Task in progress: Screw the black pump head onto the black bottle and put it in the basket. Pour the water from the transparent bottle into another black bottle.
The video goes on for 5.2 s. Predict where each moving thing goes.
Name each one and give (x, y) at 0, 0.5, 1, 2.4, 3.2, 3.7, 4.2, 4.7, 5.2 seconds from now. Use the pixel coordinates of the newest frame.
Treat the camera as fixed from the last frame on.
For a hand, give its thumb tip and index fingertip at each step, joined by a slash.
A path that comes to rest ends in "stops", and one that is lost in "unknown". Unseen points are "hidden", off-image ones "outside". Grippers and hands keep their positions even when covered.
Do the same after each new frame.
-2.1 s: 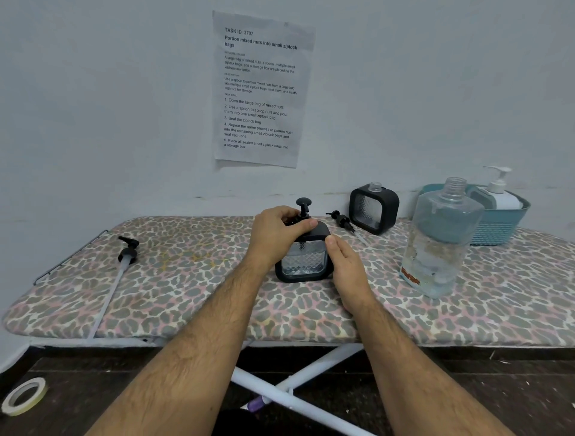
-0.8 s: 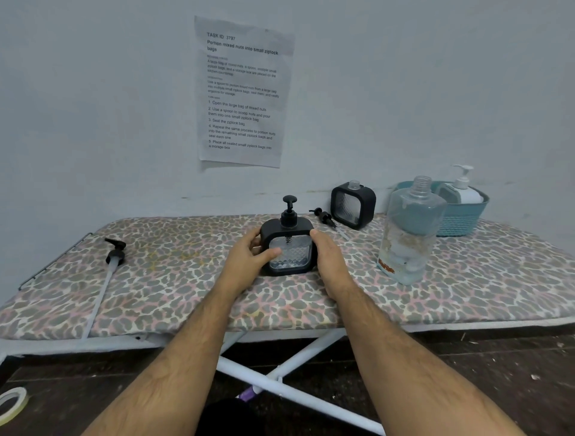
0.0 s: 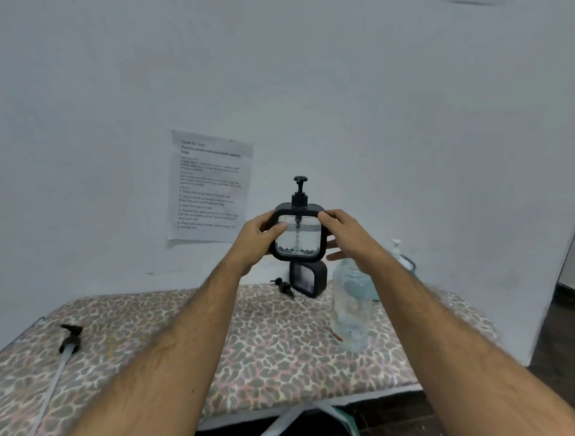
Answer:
black square bottle with pump head: (298, 233) (352, 197) (377, 220) (374, 261) stops
black square bottle with open neck: (308, 278) (308, 278) (308, 278) (308, 278) (308, 278) (308, 278) (308, 278) (307, 270) (303, 266)
left hand: (283, 224)/(288, 214) (336, 188)/(345, 176) (363, 212)/(361, 208) (374, 258)/(362, 264) (376, 258)/(366, 262) (350, 234)/(349, 231) (289, 228)/(289, 225) (286, 267)/(283, 256) (285, 263)/(294, 254)
right hand: (320, 213)/(317, 217) (362, 192)/(368, 190) (379, 216)/(391, 214) (371, 265)/(383, 261) (383, 265)/(383, 263) (352, 233)/(356, 232) (295, 214)/(302, 209) (311, 280)/(329, 262) (309, 275)/(318, 258)

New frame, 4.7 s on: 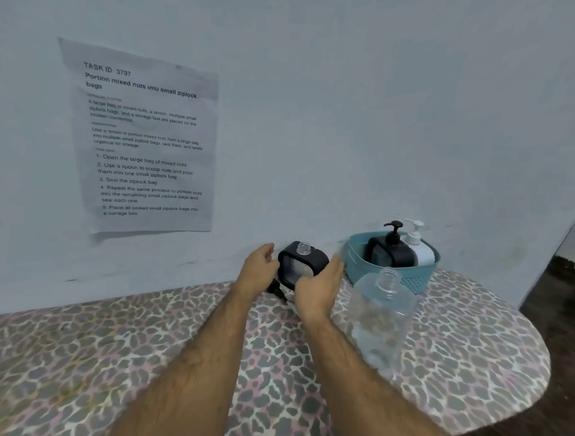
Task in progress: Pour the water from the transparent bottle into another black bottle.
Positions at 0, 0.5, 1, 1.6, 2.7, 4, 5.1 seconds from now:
black square bottle with open neck: (303, 265) (297, 261) (266, 298) (266, 371) (266, 376) (257, 368) (253, 368)
large transparent plastic bottle: (379, 324) (379, 324) (379, 324) (379, 324) (379, 324) (340, 354) (335, 380)
left hand: (275, 263)/(269, 245) (274, 261)/(287, 249) (238, 283)/(235, 269) (251, 373)/(240, 349) (265, 389)/(248, 354) (258, 386)/(237, 348) (256, 383)/(232, 342)
right hand: (310, 283)/(333, 256) (307, 275)/(318, 251) (288, 293)/(295, 267) (294, 358)/(294, 326) (351, 354)/(415, 328) (343, 399)/(368, 315) (349, 418)/(345, 326)

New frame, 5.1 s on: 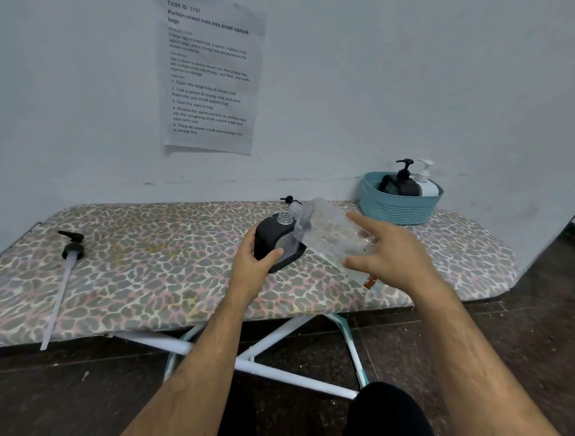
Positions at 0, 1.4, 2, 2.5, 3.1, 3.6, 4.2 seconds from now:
large transparent plastic bottle: (336, 239) (338, 231) (339, 230) (339, 229) (340, 226) stops
right hand: (342, 259)/(348, 207) (347, 247)/(341, 195) (345, 245)/(339, 192) (346, 243)/(339, 191) (344, 239)/(337, 188) stops

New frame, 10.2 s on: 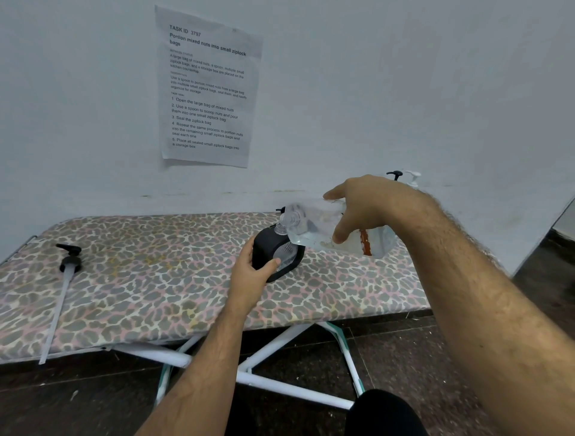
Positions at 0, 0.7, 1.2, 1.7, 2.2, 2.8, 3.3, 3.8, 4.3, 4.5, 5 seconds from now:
large transparent plastic bottle: (335, 227) (335, 225) (335, 224) (335, 221) (335, 217) (334, 215) (335, 214) (335, 213) (334, 212) stops
right hand: (332, 239)/(323, 193) (332, 237)/(323, 192) (331, 235)/(322, 191) (333, 231)/(322, 189) (334, 228)/(319, 187) (334, 224)/(317, 186) (336, 225)/(318, 184) (335, 225)/(318, 185) (339, 222)/(317, 182) (342, 220)/(319, 180) (344, 217)/(318, 177)

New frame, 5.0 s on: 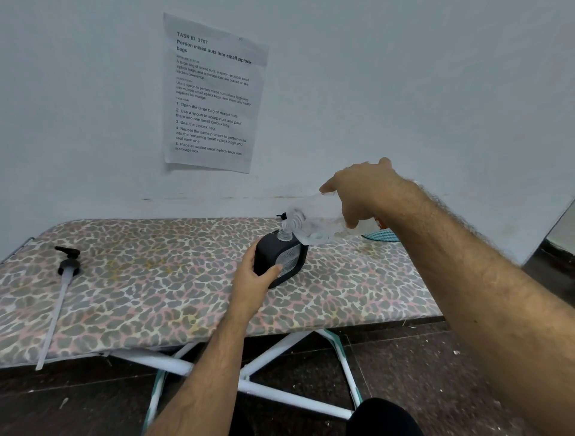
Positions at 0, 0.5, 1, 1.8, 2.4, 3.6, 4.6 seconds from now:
large transparent plastic bottle: (337, 216) (334, 211) (331, 208) (331, 208) (328, 204) (319, 197) (314, 193)
right hand: (348, 224)/(322, 184) (350, 215)/(319, 182) (351, 205)/(316, 179) (349, 192)/(317, 180) (341, 183)/(310, 177) (329, 179)/(312, 177) (321, 174)/(308, 176)

